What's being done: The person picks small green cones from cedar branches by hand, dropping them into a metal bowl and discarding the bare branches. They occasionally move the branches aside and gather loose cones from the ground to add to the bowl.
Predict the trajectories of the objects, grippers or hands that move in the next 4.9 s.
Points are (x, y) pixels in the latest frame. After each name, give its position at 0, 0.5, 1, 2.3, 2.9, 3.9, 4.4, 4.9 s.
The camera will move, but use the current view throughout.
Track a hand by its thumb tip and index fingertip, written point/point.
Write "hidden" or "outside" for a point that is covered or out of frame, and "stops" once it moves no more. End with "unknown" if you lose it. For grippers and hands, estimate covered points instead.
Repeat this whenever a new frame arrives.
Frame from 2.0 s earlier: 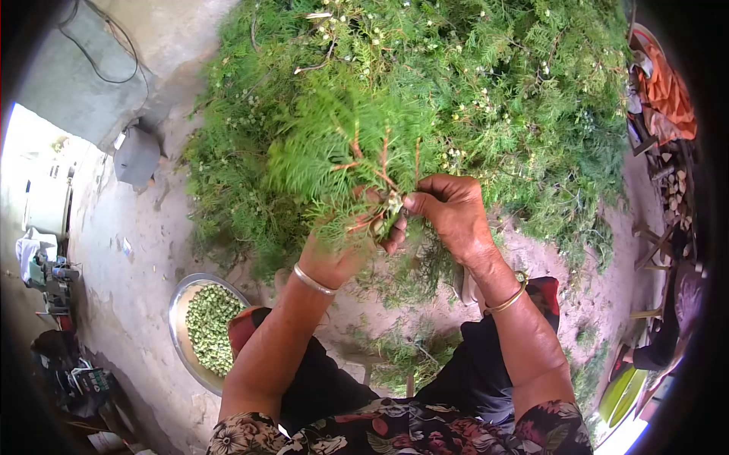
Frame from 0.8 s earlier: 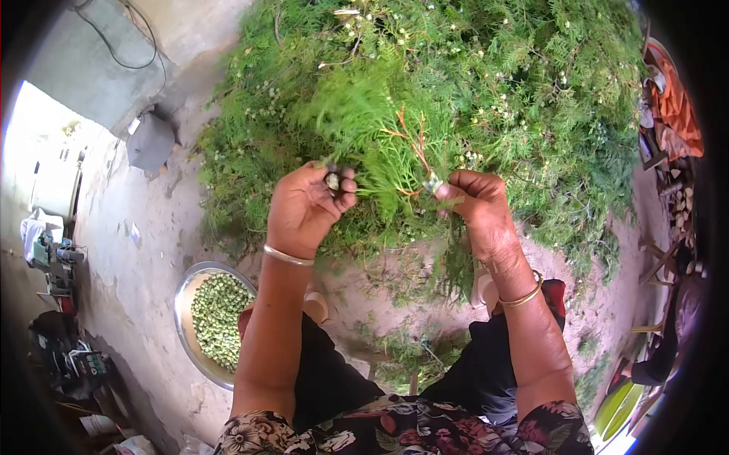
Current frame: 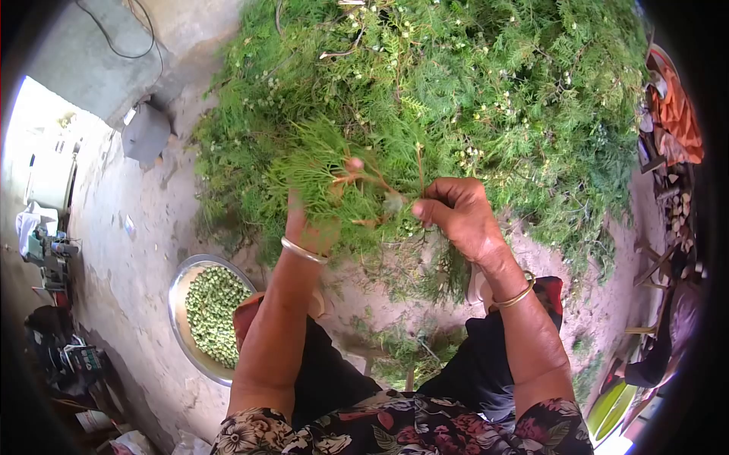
large cedar branch with reddish stem: (364, 182) (414, 168) (407, 172) (461, 144) (483, 154) (486, 202) (490, 196) (489, 208)
handful of green cones: (347, 180) (356, 186) (388, 199) (400, 228) (421, 237) hidden hidden hidden
left hand: (293, 165)/(332, 151) (335, 152)/(361, 165) (416, 201)/(401, 195) (430, 236)/(424, 230) (452, 240)/(439, 226) (454, 271)/(449, 269) (435, 258)/(438, 254) (439, 244)/(429, 257)
right hand: (415, 209)/(422, 215) (440, 199)/(454, 205) (432, 201)/(446, 206) (464, 168)/(460, 187) (485, 155)/(474, 167) (514, 149)/(491, 156) (532, 151)/(505, 158) (516, 148)/(490, 163)

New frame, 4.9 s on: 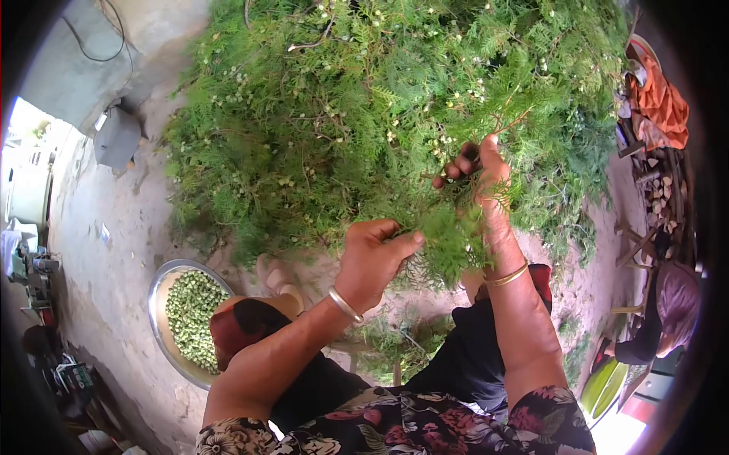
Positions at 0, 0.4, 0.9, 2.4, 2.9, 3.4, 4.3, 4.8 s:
large cedar branch with reddish stem: (467, 196) (466, 202) (473, 200) (521, 242) (631, 254) hidden hidden hidden
handful of green cones: hidden hidden hidden (209, 320) (248, 381) hidden hidden hidden
left hand: (417, 235)/(407, 250) (436, 250)/(432, 252) (443, 246)/(429, 247) (186, 293)/(201, 292) (232, 371)/(238, 370) (182, 363)/(188, 365) (221, 217)/(210, 204) (258, 208)/(253, 199)
right hand: (493, 133)/(466, 150) (494, 132)/(468, 151) (507, 134)/(483, 147) (573, 185)/(554, 181) (596, 294)/(605, 286) (522, 385)/(528, 374) (429, 217)/(430, 205) (384, 254)/(389, 242)

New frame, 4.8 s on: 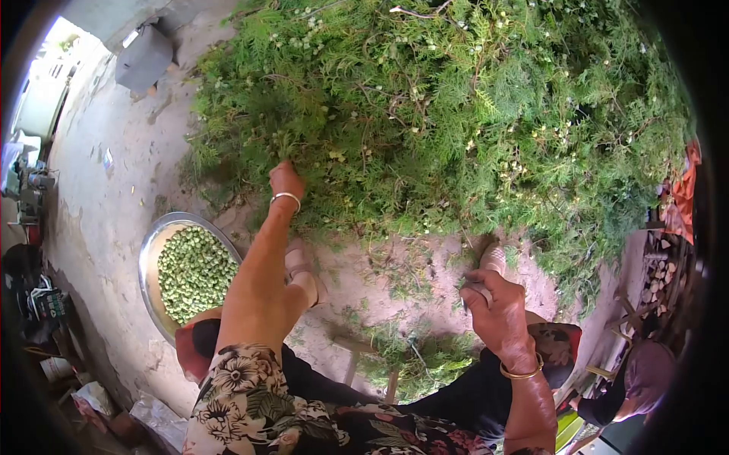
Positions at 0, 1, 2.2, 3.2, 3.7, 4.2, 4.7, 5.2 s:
leafy cedar sprig: hidden (474, 409) (474, 448) (463, 437) (445, 445) (432, 442) (438, 431) (440, 427)
handful of green cones: hidden hidden hidden hidden hidden hidden (402, 448) (416, 441)
left hand: (296, 177)/(292, 165) (422, 453)/(443, 451) outside outside (429, 454)/(430, 444) (413, 436)/(414, 432) (426, 453)/(425, 440) (443, 440)/(433, 434)
right hand: (465, 292)/(471, 279) (463, 427)/(454, 417) (478, 452)/(455, 452) (461, 446)/(467, 448) (436, 449)/outside (427, 452)/outside (435, 440)/(430, 449) (426, 435)/(420, 440)

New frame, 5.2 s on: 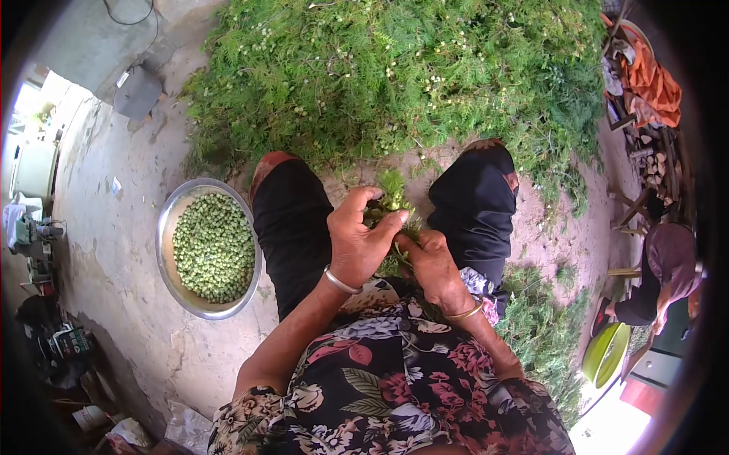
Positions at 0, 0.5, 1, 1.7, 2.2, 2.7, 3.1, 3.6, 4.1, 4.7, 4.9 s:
leafy cedar sprig: (395, 207) (392, 228) (412, 221) (403, 219) (410, 217) (403, 217) (392, 222) (395, 200) (384, 213) (381, 218) (381, 221)
handful of green cones: (371, 213) (306, 188) (360, 248) (363, 257) (355, 254) (346, 251) (335, 245) (319, 238) (356, 225) (345, 232) (342, 234)
left hand: (401, 214)/(381, 196) (306, 166)/(310, 161) (357, 229)/(373, 226) (382, 239)/(387, 237) (359, 231)/(359, 234) (350, 222)/(357, 228) (354, 221)/(357, 220) (318, 214)/(326, 217) (375, 221)/(360, 211) (335, 225)/(334, 226) (362, 230)/(351, 222)
right hand: (398, 241)/(397, 255) (400, 248)/(406, 268) (424, 224)/(424, 247) (406, 234)/(401, 252) (418, 232)/(411, 245) (411, 232)/(401, 248) (400, 244)/(400, 257) (408, 224)/(410, 236) (397, 240)/(400, 234) (399, 240)/(402, 235) (401, 244)/(404, 242)

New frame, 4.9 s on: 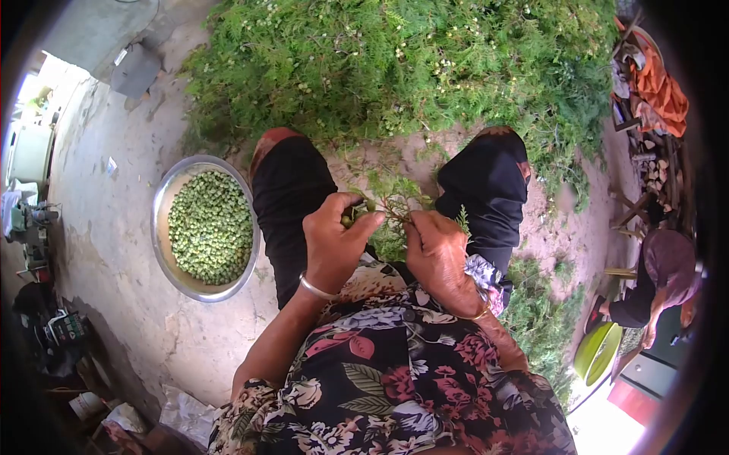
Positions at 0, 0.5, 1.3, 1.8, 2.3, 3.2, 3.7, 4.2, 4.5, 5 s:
leafy cedar sprig: (394, 202) (393, 205) (389, 214) (387, 208) (419, 164) (565, 262) hidden hidden hidden hidden
handful of green cones: (352, 215) (289, 201) (289, 192) (289, 186) (285, 201) hidden hidden hidden hidden hidden
left hand: (374, 212)/(362, 202) (278, 179)/(293, 175) (370, 210)/(359, 202) (256, 162)/(291, 154) (237, 183)/(287, 166) (184, 251)/(177, 252) (167, 233)/(170, 241) (153, 201)/(149, 206) (250, 101)/(246, 101) (361, 153)/(357, 149)
right hand: (413, 228)/(417, 226) (416, 232)/(420, 234) (412, 242)/(411, 237) (405, 228)/(409, 225) (420, 195)/(421, 191) (554, 277)/(567, 275) (547, 276)/(557, 271) (567, 129)/(572, 127) (479, 54)/(488, 52) (454, 109)/(456, 96)

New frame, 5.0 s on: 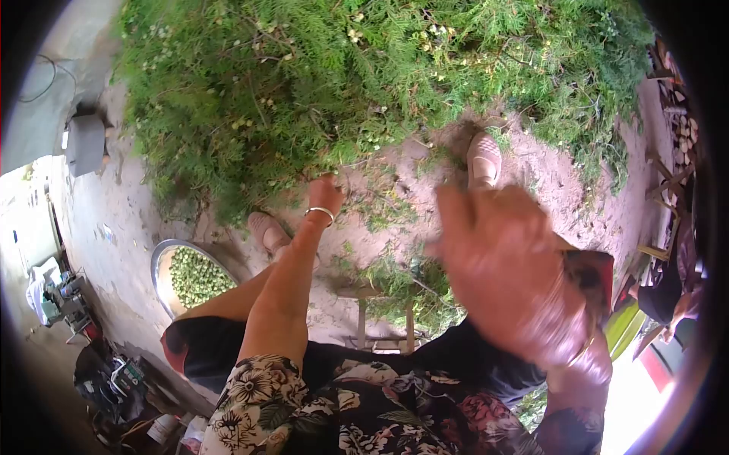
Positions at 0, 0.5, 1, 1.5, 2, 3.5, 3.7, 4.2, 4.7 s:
small cedar twig with cones: hidden hidden hidden hidden (388, 174) (252, 160) (258, 162) (284, 138) (274, 177)
left hand: (341, 189)/(336, 182) (362, 187)/(362, 187) (428, 148)/(429, 147) (397, 155)/(394, 150) (381, 182)/(377, 184) (201, 159)/(212, 164) (205, 136)/(205, 141) (108, 118)/(134, 106) (211, 160)/(230, 155)
right hand: (459, 239)/(464, 210) (441, 276)/(434, 237) (451, 266)/(448, 230) (447, 279)/(445, 243) (454, 274)/(450, 245) (298, 144)/(304, 145) (300, 158)/(304, 158) (335, 142)/(334, 147) (316, 170)/(321, 166)

